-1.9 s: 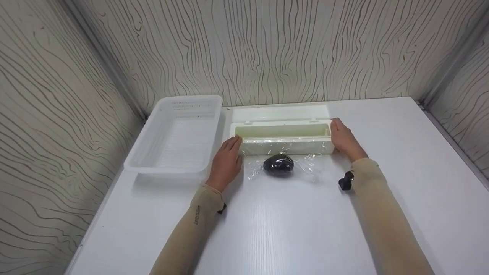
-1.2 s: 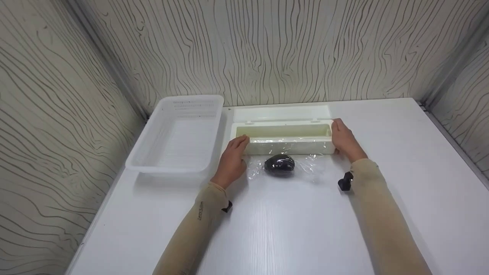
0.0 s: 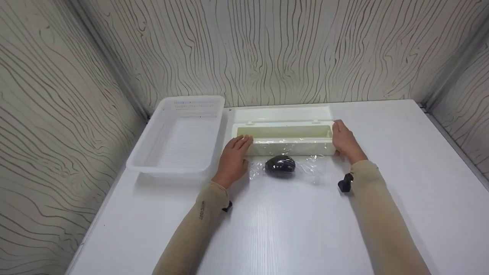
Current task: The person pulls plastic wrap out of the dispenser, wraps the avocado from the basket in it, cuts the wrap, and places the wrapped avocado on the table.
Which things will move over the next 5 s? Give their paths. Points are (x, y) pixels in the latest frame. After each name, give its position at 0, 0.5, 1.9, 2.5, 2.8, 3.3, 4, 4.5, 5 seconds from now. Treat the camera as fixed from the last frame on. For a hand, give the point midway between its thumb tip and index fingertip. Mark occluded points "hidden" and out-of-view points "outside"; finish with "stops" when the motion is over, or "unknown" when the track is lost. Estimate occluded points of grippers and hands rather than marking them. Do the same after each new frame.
left hand: (253, 154) (259, 155) (301, 152) (313, 151) (320, 151) (328, 151) (336, 151) (343, 151) (342, 151)

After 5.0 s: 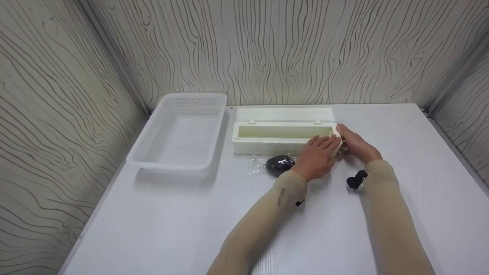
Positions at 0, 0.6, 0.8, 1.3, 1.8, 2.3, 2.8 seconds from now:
clear plastic wrap sheet: (263, 163) (263, 163) (263, 163) (263, 163) (263, 163) (263, 163) (290, 163)
left hand: (343, 153) (335, 150) (316, 145) (266, 147) (254, 148) (253, 150) (255, 153)
right hand: (339, 135) (340, 135) (340, 136) (340, 135) (340, 137) (342, 134) (342, 163)

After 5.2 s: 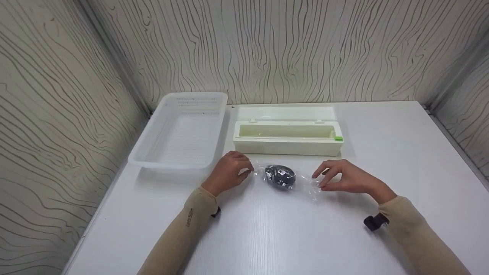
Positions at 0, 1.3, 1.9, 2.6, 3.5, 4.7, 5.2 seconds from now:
left hand: (257, 177) (281, 181) (281, 183) (280, 182) (279, 183) (282, 185) (285, 182)
right hand: (325, 195) (292, 184) (292, 183) (291, 183) (295, 181) (295, 184) (289, 181)

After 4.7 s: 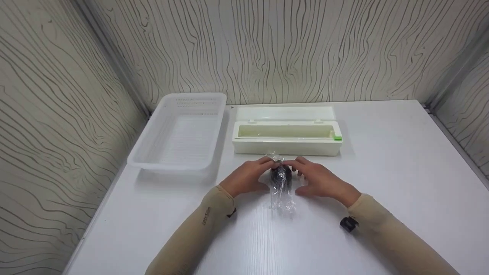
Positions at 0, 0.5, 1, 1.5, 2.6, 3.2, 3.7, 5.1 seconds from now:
clear plastic wrap sheet: (282, 185) (282, 184) (283, 181) (279, 174) stops
left hand: (281, 186) (285, 183) (287, 183) (286, 180) (287, 177) (285, 176) (284, 177) (288, 184)

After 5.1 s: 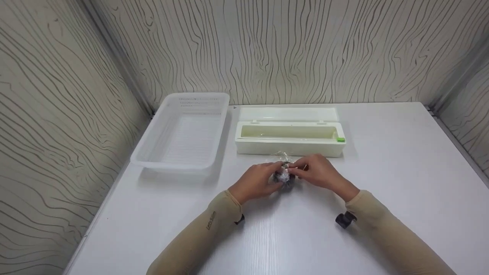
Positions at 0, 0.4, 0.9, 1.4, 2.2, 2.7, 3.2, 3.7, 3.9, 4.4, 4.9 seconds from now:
clear plastic wrap sheet: (283, 171) (284, 171) (290, 177) (291, 184) (287, 181) (291, 183) (292, 181) (291, 180) (291, 178) stops
left hand: (290, 185) (285, 182) (278, 178) (288, 178) (290, 181) (296, 183) (297, 179) (297, 177) (297, 176) (295, 179) (296, 180)
right hand: (294, 177) (300, 173) (310, 163) (309, 174) (306, 185) (307, 191) (308, 194) (303, 194) (301, 192) (304, 185) (302, 184)

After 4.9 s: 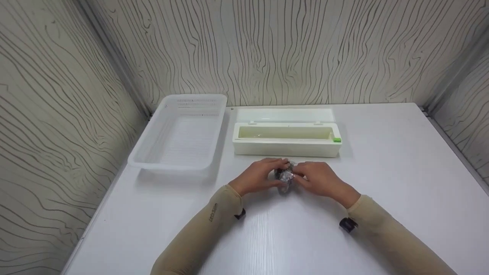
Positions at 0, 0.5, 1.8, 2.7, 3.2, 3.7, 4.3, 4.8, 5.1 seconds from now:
left hand: (293, 180) (292, 176) (292, 173) (287, 174) (286, 172) (287, 174) (284, 175) stops
right hand: (299, 184) (297, 173) (292, 176) (287, 173) (287, 178) (287, 178) (294, 177) stops

